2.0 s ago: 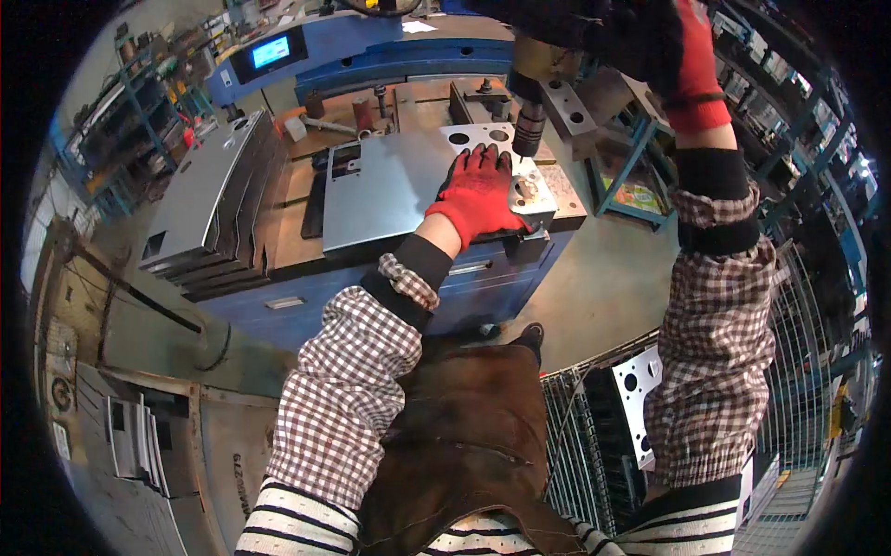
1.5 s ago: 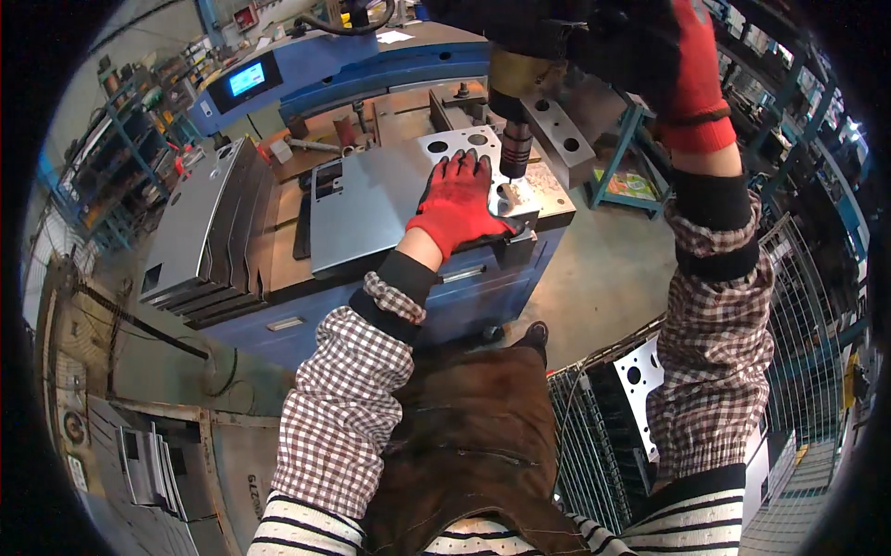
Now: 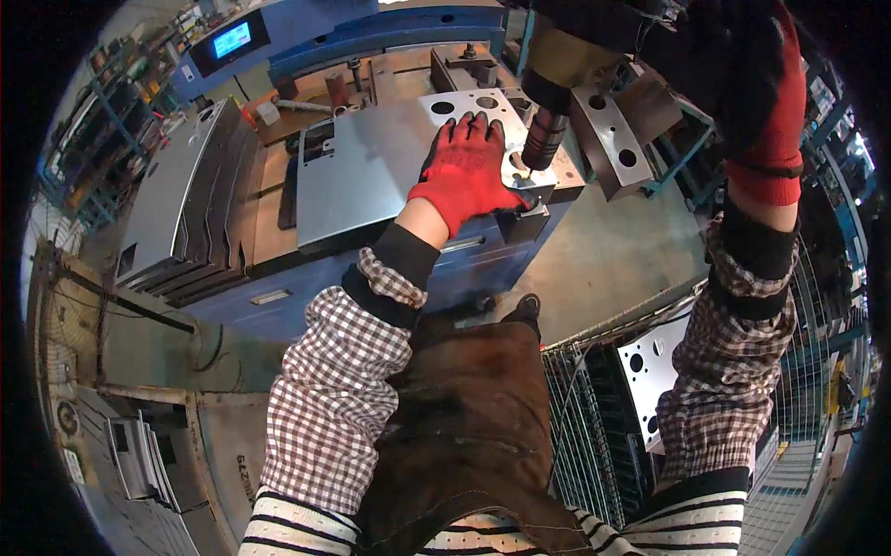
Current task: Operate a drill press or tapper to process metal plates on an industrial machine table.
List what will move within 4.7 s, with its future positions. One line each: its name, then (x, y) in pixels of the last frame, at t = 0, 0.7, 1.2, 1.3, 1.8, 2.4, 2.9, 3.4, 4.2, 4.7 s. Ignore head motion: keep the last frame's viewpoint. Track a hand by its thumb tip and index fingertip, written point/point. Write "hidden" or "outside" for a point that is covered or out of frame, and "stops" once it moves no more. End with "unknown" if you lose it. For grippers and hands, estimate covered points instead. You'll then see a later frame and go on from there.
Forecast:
articulated tapping arm head with brass collar: (567, 58) (570, 55) (575, 43) (575, 42) (578, 39) (578, 55) stops

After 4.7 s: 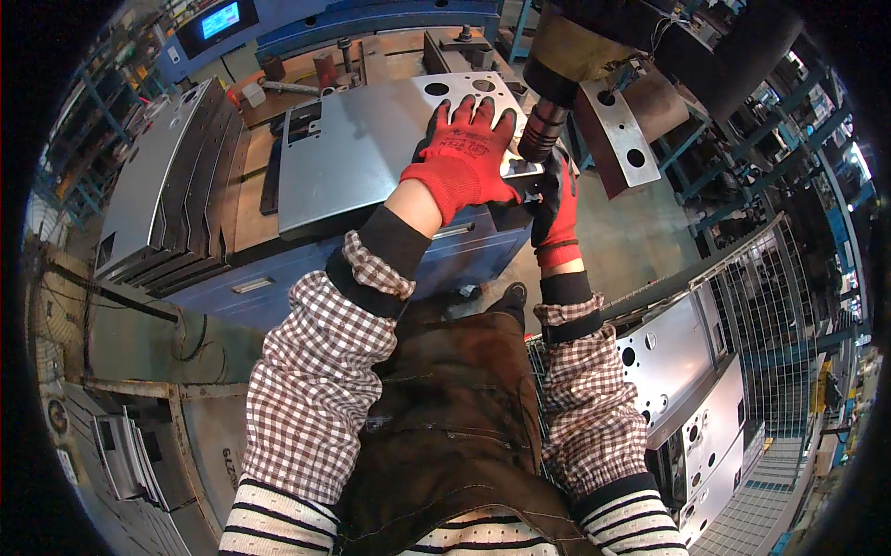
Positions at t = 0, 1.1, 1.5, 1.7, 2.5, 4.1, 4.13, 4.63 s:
articulated tapping arm head with brass collar: (575, 50) (575, 50) (575, 44) (575, 43) (585, 10) outside stops
flanged steel plate with holes: (398, 147) (398, 148) (399, 146) (399, 145) (404, 143) (373, 146) (365, 144) (349, 152)
left hand: (511, 197)/(505, 114) (511, 194)/(506, 114) (511, 195)/(506, 114) (511, 195)/(506, 115) (515, 197)/(517, 116) (282, 200)/(297, 181) (268, 210)/(281, 188) (223, 353)/(196, 300)
right hand: (533, 173)/(542, 141) (779, 62)/(762, 6) (770, 58)/(760, 3) unknown

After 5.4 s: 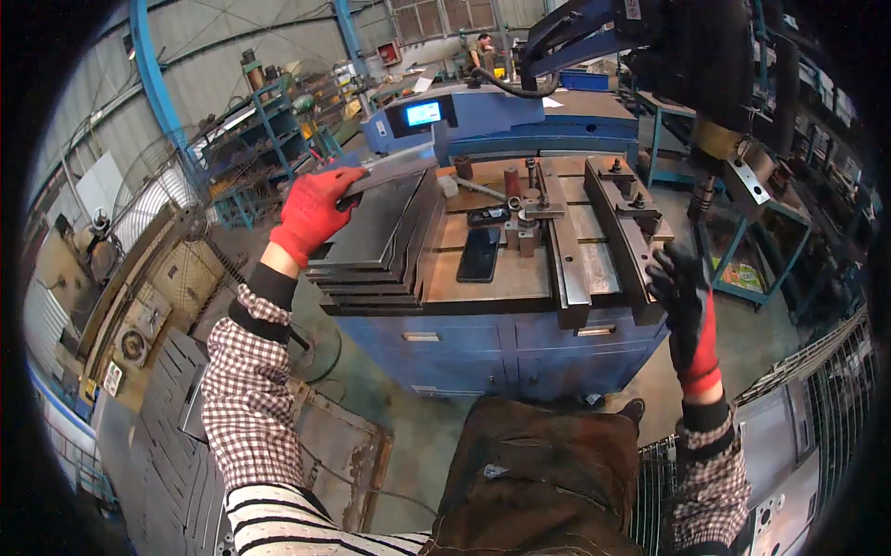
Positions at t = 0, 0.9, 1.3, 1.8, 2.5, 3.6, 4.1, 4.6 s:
flanged steel plate with holes: (379, 181) (371, 208) stops
flanged steel plate with holes: (770, 438) (770, 438) (770, 438) (770, 438) (770, 438) (738, 437) (589, 378) (564, 352)
left hand: (353, 199)/(364, 171) (361, 216)/(350, 174) (399, 219)/(387, 194) (380, 218)/(367, 199) (609, 450)/(631, 435) (705, 496)/(731, 463) (492, 379)/(499, 365) (457, 355)/(463, 346)
right hand: (690, 274)/(672, 246) (680, 340)/(654, 330) (689, 352)/(663, 342) (680, 383)/(657, 370) (702, 535)/(694, 524) (731, 527)/(727, 508) (721, 383)/(730, 346) (680, 273)/(681, 264)

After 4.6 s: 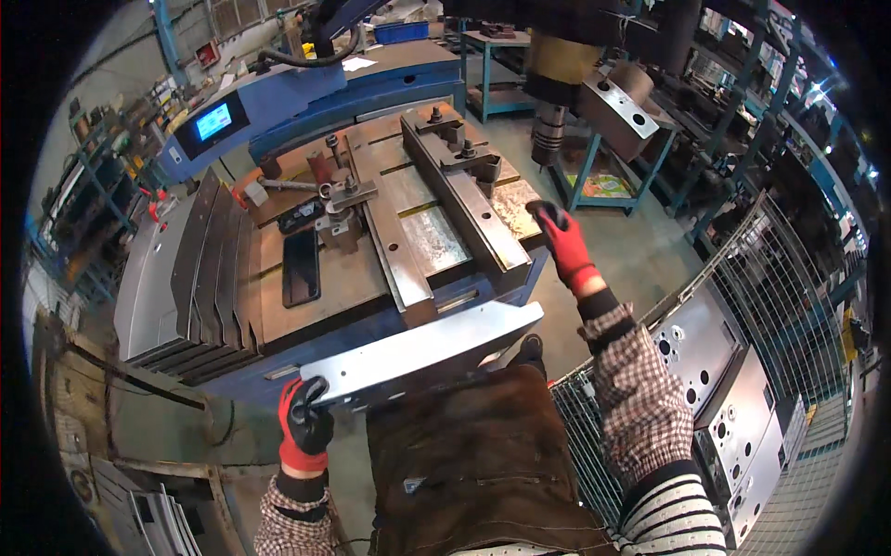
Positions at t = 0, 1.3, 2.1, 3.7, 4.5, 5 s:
articulated tapping arm head with brass collar: (562, 58) (562, 58) (576, 54) (501, 149) (502, 156) (501, 157)
flanged steel plate with holes: (425, 354) (443, 293) stops
left hand: (312, 401)/(317, 382) (473, 298)/(465, 248) (483, 295)/(468, 249) stops
right hand: (539, 218)/(538, 206) (553, 238)/(568, 199) outside (624, 76)/(606, 42) (586, 101)/(615, 37) (599, 91)/(627, 28)

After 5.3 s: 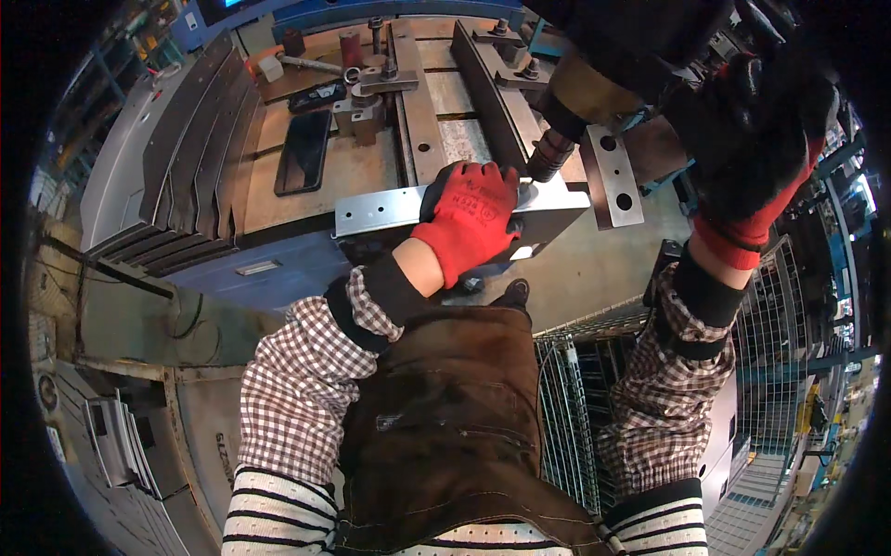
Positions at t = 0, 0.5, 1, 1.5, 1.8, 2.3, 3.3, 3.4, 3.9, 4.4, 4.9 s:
right hand: (731, 73)/(760, 32) (742, 79)/(765, 39) (750, 88)/(768, 47) (598, 138)/(591, 110) (552, 149)/(529, 131) (552, 146)/(534, 131) (550, 146)/(537, 129) (553, 148)/(537, 131) (644, 140)/(641, 126) (795, 119)/(771, 65) (715, 78)/(749, 29)

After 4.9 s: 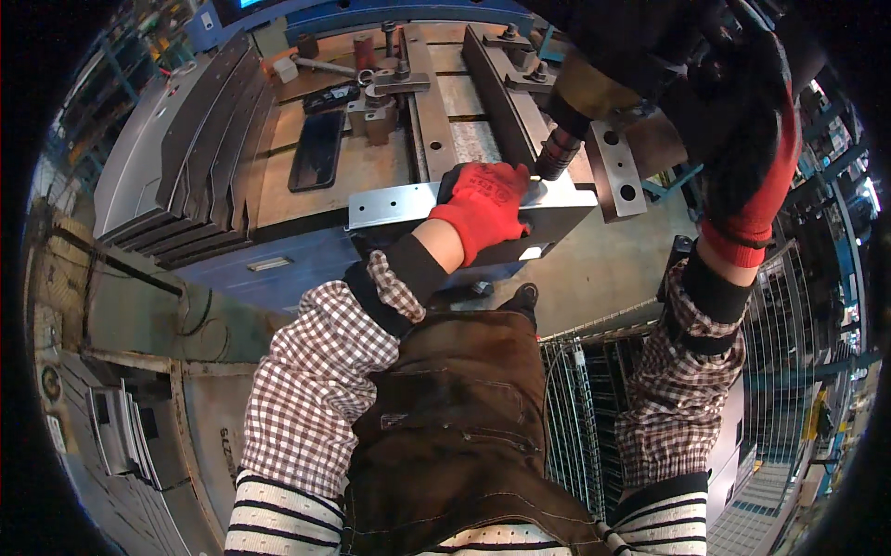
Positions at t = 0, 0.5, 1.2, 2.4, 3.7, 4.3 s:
articulated tapping arm head with brass collar: (594, 85) (596, 85) (614, 37) (426, 58) (437, 68) (432, 63)
flanged steel plate with holes: (471, 215) (470, 215) (472, 211) (473, 207) (454, 216) (451, 213)
right hand: (709, 70)/(739, 22) (739, 73)/(753, 32) unknown

